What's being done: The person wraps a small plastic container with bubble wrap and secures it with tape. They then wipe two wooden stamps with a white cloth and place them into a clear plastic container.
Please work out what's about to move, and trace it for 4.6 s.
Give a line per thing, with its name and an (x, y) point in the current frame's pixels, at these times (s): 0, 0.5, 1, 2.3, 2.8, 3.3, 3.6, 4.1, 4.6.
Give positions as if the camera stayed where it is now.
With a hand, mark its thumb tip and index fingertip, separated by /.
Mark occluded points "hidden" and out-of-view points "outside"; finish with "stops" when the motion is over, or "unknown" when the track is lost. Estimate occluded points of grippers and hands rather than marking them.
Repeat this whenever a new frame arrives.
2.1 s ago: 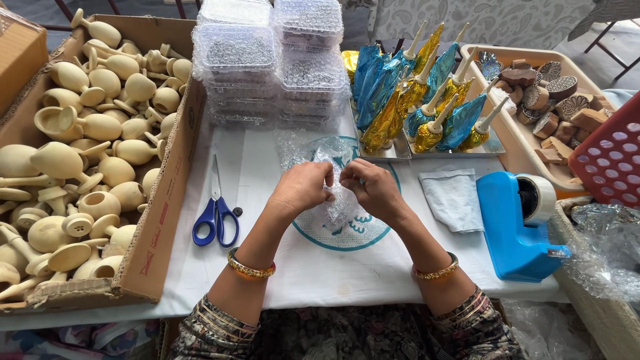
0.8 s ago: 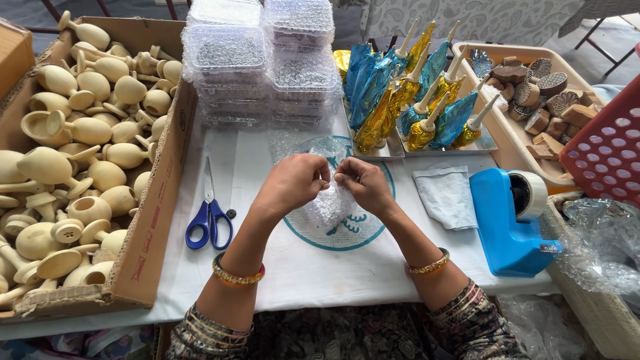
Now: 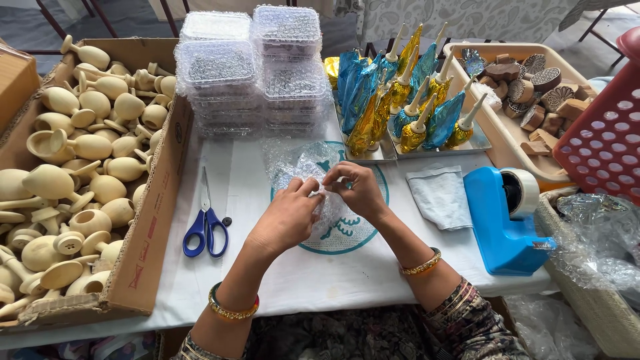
small plastic container in bubble wrap: (322, 194) (318, 192) (319, 193) (307, 189) (316, 191) stops
left hand: (319, 215)/(323, 195) (301, 224)/(321, 198) (299, 201)/(314, 187) (283, 180)/(264, 151) (316, 199)/(304, 200) (312, 196)/(304, 197) (309, 190)/(300, 195) (310, 191)/(312, 195) (295, 189)/(307, 183)
right hand: (327, 186)/(326, 184) (323, 184)/(325, 183) (323, 188)/(327, 174) (304, 187)/(322, 170) (319, 173)/(318, 177) (314, 182)/(316, 181) (323, 171)/(323, 170) (312, 174)/(312, 173) (311, 179)/(316, 165)

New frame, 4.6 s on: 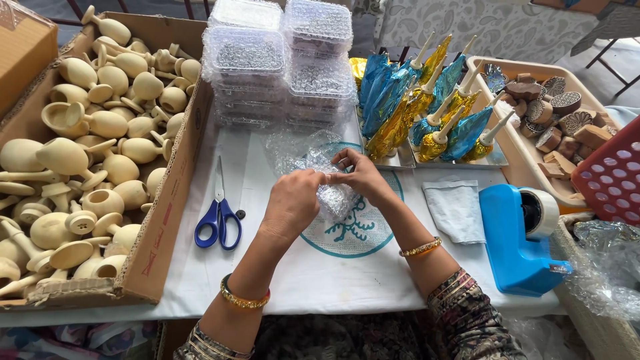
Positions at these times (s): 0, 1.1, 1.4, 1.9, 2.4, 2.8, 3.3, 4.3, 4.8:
small plastic container in bubble wrap: (329, 187) (305, 186) (308, 188) (315, 194) (323, 187) (315, 200) (315, 198) (317, 198) (324, 193)
left hand: (312, 187)/(324, 182) (278, 160)/(240, 137) (284, 176)/(276, 149) (288, 200)/(287, 194) (288, 190)/(284, 195) (295, 216)/(273, 184) (270, 247)/(262, 209) (269, 216)/(264, 169) (321, 246)/(309, 228)
right hand: (327, 178)/(333, 164) (339, 211)/(311, 171) (346, 194)/(319, 181) (327, 211)/(308, 202) (302, 230)/(296, 224) (334, 195)/(322, 188) (307, 212)/(300, 189) (326, 215)/(326, 221) (318, 215)/(307, 210)

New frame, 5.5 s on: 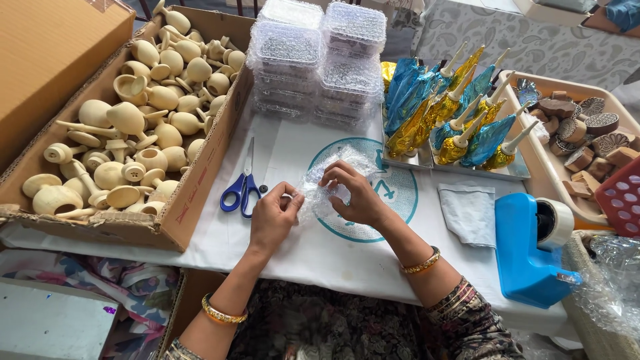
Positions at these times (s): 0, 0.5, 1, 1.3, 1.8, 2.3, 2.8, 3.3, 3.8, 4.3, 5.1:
small plastic container in bubble wrap: (337, 177) (336, 177) (336, 173) (332, 174) (332, 173) (332, 174) (335, 174) (335, 177) (337, 178) (339, 184) (343, 191)
left hand: (305, 197)/(300, 201) (288, 186)/(281, 187) (295, 216)/(291, 183) (310, 228)/(313, 204) (313, 224)/(318, 196) (320, 217)/(327, 217) (325, 220)/(335, 219) (327, 219)/(333, 218) (327, 214)/(328, 212) (332, 224)/(338, 197) (330, 249)/(343, 216)
right hand: (331, 198)/(324, 185) (321, 201)/(323, 192) (338, 198)/(319, 195) (355, 206)/(331, 187) (339, 196)/(346, 194) (342, 208)/(351, 191) (341, 220)/(336, 215) (348, 239)/(345, 211) (354, 226)/(339, 211) (351, 239)/(353, 218) (351, 254)/(369, 238)

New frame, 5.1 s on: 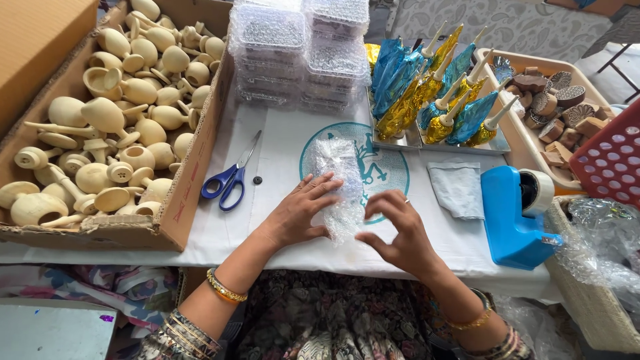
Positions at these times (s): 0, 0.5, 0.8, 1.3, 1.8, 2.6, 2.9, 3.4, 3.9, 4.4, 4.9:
left hand: (329, 236)/(339, 202) (322, 207)/(298, 182) (328, 222)/(312, 179) (338, 232)/(338, 209) (309, 223)/(332, 204) (327, 255)/(350, 239) (322, 197)/(352, 183) (314, 205)/(345, 201) (316, 215)/(336, 177) (321, 165)/(314, 144) (331, 166)/(328, 154)
right hand: (353, 239)/(370, 222) (351, 215)/(353, 216) (373, 207)/(371, 206) (362, 213)/(362, 211) (368, 215)/(368, 213) (344, 228)/(347, 223) (338, 232)/(336, 215) (366, 233)/(344, 214) (351, 178)/(354, 175) (345, 168)/(348, 172) (344, 170)/(346, 175)

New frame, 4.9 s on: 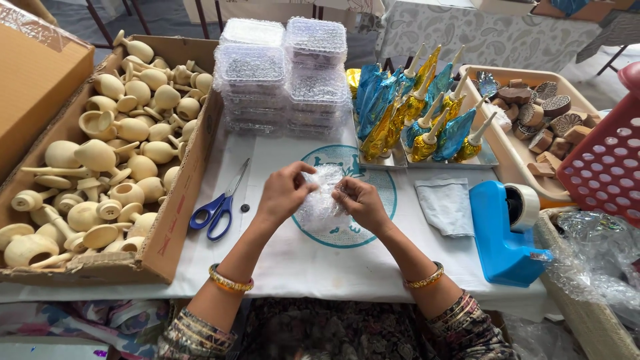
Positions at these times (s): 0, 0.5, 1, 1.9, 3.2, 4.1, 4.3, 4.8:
small plastic container in bubble wrap: (322, 196) (323, 189) (325, 191) (317, 189) (327, 192) (327, 180) (325, 169) (312, 157)
left hand: (319, 191)/(316, 179) (321, 203)/(314, 200) (326, 201)/(314, 172) (322, 199)/(310, 170) (318, 197)/(315, 184) (311, 204)/(321, 166) (316, 189)/(315, 160) (304, 159)/(307, 158)
right hand: (333, 193)/(336, 198) (334, 194)/(337, 196) (335, 195)/(337, 193) (316, 172)/(323, 172) (332, 166)/(337, 162) (330, 196)/(327, 166) (331, 179)/(333, 154) (325, 179)/(330, 150)

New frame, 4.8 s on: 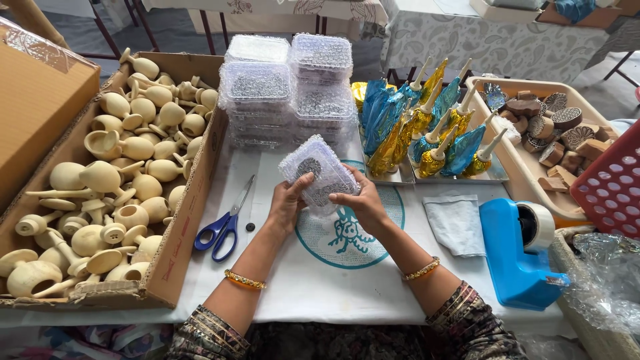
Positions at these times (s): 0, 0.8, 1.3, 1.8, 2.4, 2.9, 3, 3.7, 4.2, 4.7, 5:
small plastic container in bubble wrap: (318, 174) (322, 97) (324, 92) (324, 94) (324, 90) (326, 88) (327, 88) (322, 92) stops
left hand: (310, 177)/(313, 175) (318, 92)/(324, 109) (331, 100)/(323, 102) (323, 110)/(294, 107) (320, 102)/(336, 87) (322, 106)/(337, 91) (330, 103)/(338, 88) (352, 67)/(324, 46) (351, 70)/(325, 50) (294, 37)/(283, 27) (286, 56)/(281, 39)
right hand: (332, 198)/(336, 166) (327, 192)/(335, 165) (325, 196)/(331, 169) (324, 200)/(325, 174) (319, 209)/(318, 181) (321, 217)/(315, 189) (321, 221)/(312, 194) (318, 231)/(311, 216) (318, 234)/(308, 216) (301, 194)/(300, 185) (286, 61)/(293, 33)

